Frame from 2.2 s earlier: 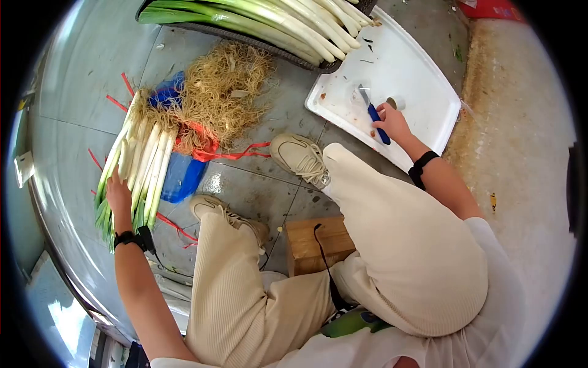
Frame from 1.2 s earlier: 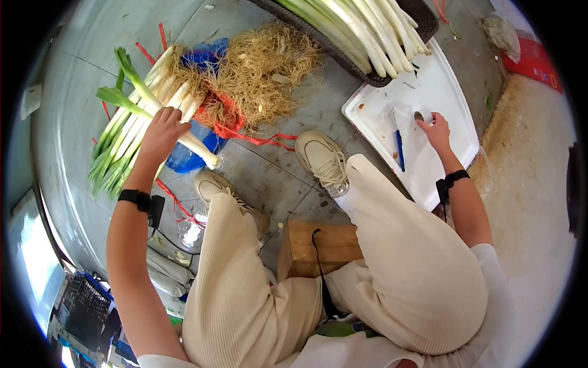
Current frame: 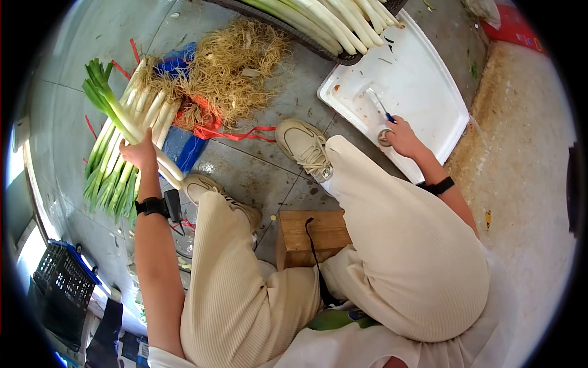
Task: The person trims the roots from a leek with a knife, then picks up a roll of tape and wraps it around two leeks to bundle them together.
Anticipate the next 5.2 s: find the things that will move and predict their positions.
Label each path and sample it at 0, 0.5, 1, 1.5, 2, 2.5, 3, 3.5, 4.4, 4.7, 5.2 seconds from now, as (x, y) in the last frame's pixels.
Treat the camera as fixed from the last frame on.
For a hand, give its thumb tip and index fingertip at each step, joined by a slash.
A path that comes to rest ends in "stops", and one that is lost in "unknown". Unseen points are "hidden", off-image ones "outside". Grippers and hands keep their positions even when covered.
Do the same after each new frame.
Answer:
pair of trimmed leeks: (136, 138) (133, 140) (171, 99) (138, 78) (118, 81) (120, 80) (192, 55) (233, 58) (231, 55) (234, 46) (243, 56)
roll of clear tape: (385, 137) (405, 135) (402, 62) (233, 83) (254, 84) (246, 89) (228, 12) (239, 32) (228, 40) (225, 49) (242, 81)
left hand: (150, 127)/(119, 138) (141, 132)/(131, 137) (184, 107)/(169, 93) (151, 63)/(142, 56) (140, 77)/(130, 39) (145, 86)/(133, 34) (217, 84)/(231, 42) (248, 101)/(255, 101) (259, 81)/(243, 66) (265, 80)/(261, 64) (259, 93)/(258, 64)
right hand: (387, 130)/(388, 128) (407, 131)/(409, 138) (411, 60)/(391, 58) (253, 65)/(229, 99) (262, 72)/(236, 112) (254, 75)/(234, 115) outside/(158, 28) (232, 42)/(209, 27) (225, 48)/(205, 34) (234, 41)/(207, 35) (249, 86)/(224, 69)

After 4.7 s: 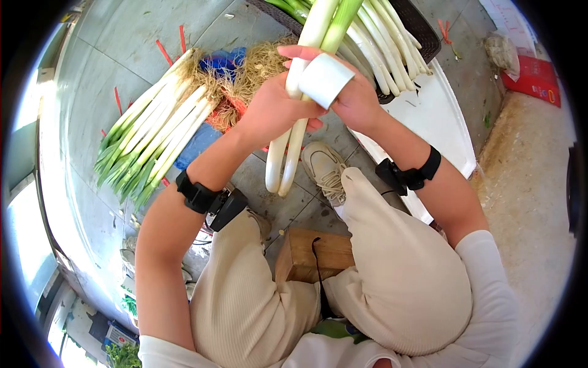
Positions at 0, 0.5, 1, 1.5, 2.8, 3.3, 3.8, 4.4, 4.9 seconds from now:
pair of trimmed leeks: (305, 69) (313, 82) (272, 85) (275, 94) (289, 108) (287, 110) (285, 114) (282, 110) (272, 102)
roll of clear tape: (325, 80) (328, 115) (349, 100) (326, 97) (324, 121) (323, 117) (320, 122) (318, 114) (312, 103)
left hand: (322, 107)/(319, 90) (315, 117)/(319, 91) (311, 111)/(304, 79) (320, 120)/(310, 81) (312, 139)/(311, 106) (315, 139)/(308, 106) (313, 142)/(303, 111) (315, 132)/(304, 113) (302, 103)/(293, 108)
right hand: (312, 68)/(286, 52) (317, 111)/(300, 90) (345, 98)/(350, 84) (326, 112)/(338, 77) (339, 99)/(336, 80) (332, 119)/(328, 88) (340, 129)/(323, 93) (338, 110)/(315, 96) (338, 103)/(327, 67)

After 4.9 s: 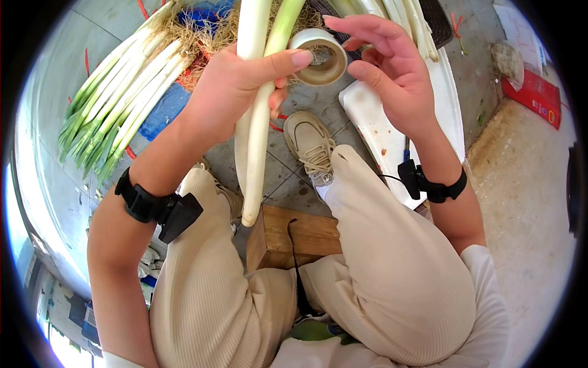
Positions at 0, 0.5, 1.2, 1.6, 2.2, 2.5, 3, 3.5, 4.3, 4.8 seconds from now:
pair of trimmed leeks: (262, 51) (266, 51) (289, 77) (292, 77) (283, 69) (291, 73) (288, 72) (296, 76) stops
roll of clear tape: (318, 58) (323, 64) (335, 102) (336, 107) (332, 94) (336, 106) (332, 105) (340, 108) stops
left hand: (305, 55)/(289, 63) (312, 59)/(293, 70) (329, 90)/(309, 97) (332, 95)/(311, 97) (321, 86)/(302, 90) (331, 95)/(307, 99) (329, 93)/(305, 98) (331, 108)/(322, 90) (338, 106)/(324, 91) (333, 106)/(322, 94)
right hand: (355, 63)/(348, 16) (353, 70)/(354, 34) (361, 89)/(347, 35) (355, 83)/(336, 50) (377, 78)/(370, 43) (357, 83)/(351, 48) (354, 80)/(344, 65) (365, 75)/(359, 65) (352, 98)/(341, 80) (347, 67)/(344, 64)

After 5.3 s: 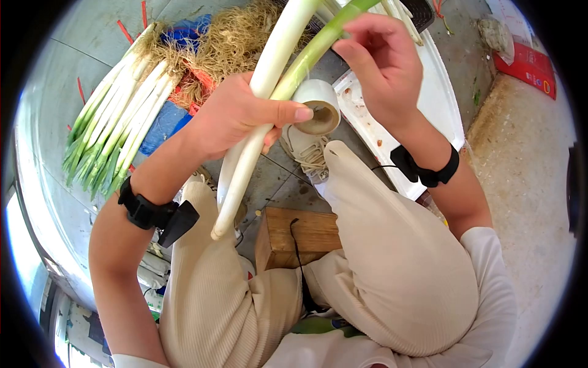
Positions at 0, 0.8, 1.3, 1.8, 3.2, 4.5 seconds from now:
pair of trimmed leeks: (270, 87) (261, 40) (241, 30) (238, 32) (264, 37) (259, 22)
roll of clear tape: (315, 108) (311, 40) (354, 24) (316, 44) (313, 58) (335, 25)
left hand: (311, 111)/(298, 101) (306, 60)/(289, 59) (276, 42)/(271, 24) (281, 45)/(272, 28) (293, 54)/(286, 54) (269, 5)/(269, 31)
right hand: (341, 44)/(344, 34) (302, 70)/(325, 70) (354, 46)/(348, 31) (330, 58)/(309, 44) (294, 66)/(313, 71) (330, 30)/(326, 25)

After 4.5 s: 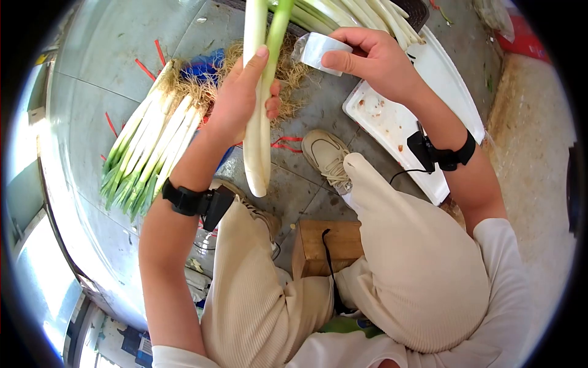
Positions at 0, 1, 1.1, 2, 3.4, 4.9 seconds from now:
pair of trimmed leeks: (263, 60) (276, 56) (274, 56) (320, 50) (296, 66) (319, 82)
roll of clear tape: (325, 53) (338, 40) (354, 39) (372, 53) (354, 60) (363, 57)
left hand: (267, 44)/(274, 65) (271, 52)/(287, 73) (269, 53)/(286, 72) (315, 95)/(304, 79) (314, 63)/(299, 26) (339, 58)/(337, 67)
right hand: (320, 61)/(319, 53) (319, 7)/(310, 19) outside/(322, 9) (346, 12)/(311, 29) (352, 20)/(329, 27) (363, 63)/outside

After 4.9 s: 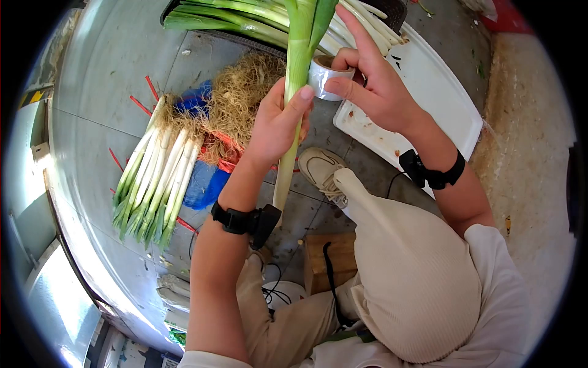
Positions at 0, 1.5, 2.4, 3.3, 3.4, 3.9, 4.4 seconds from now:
pair of trimmed leeks: (294, 110) (284, 109) (273, 107) (272, 97) (270, 100) (276, 99) (284, 101)
roll of clear tape: (331, 79) (317, 105) (302, 93) (300, 92) (300, 90) (311, 84) (343, 76)
left hand: (309, 84)/(311, 91) (302, 101)/(292, 83) (289, 94)/(281, 77) (299, 83)/(293, 62) (296, 81)/(292, 62) (303, 81)/(296, 69) (331, 97)/(295, 74)
right hand: (330, 86)/(340, 12) (321, 98)/(312, 85) (340, 131)/(341, 132) (337, 91)/(336, 69) (334, 97)/(334, 76) (323, 110)/(330, 91) (324, 72)/(345, 69)

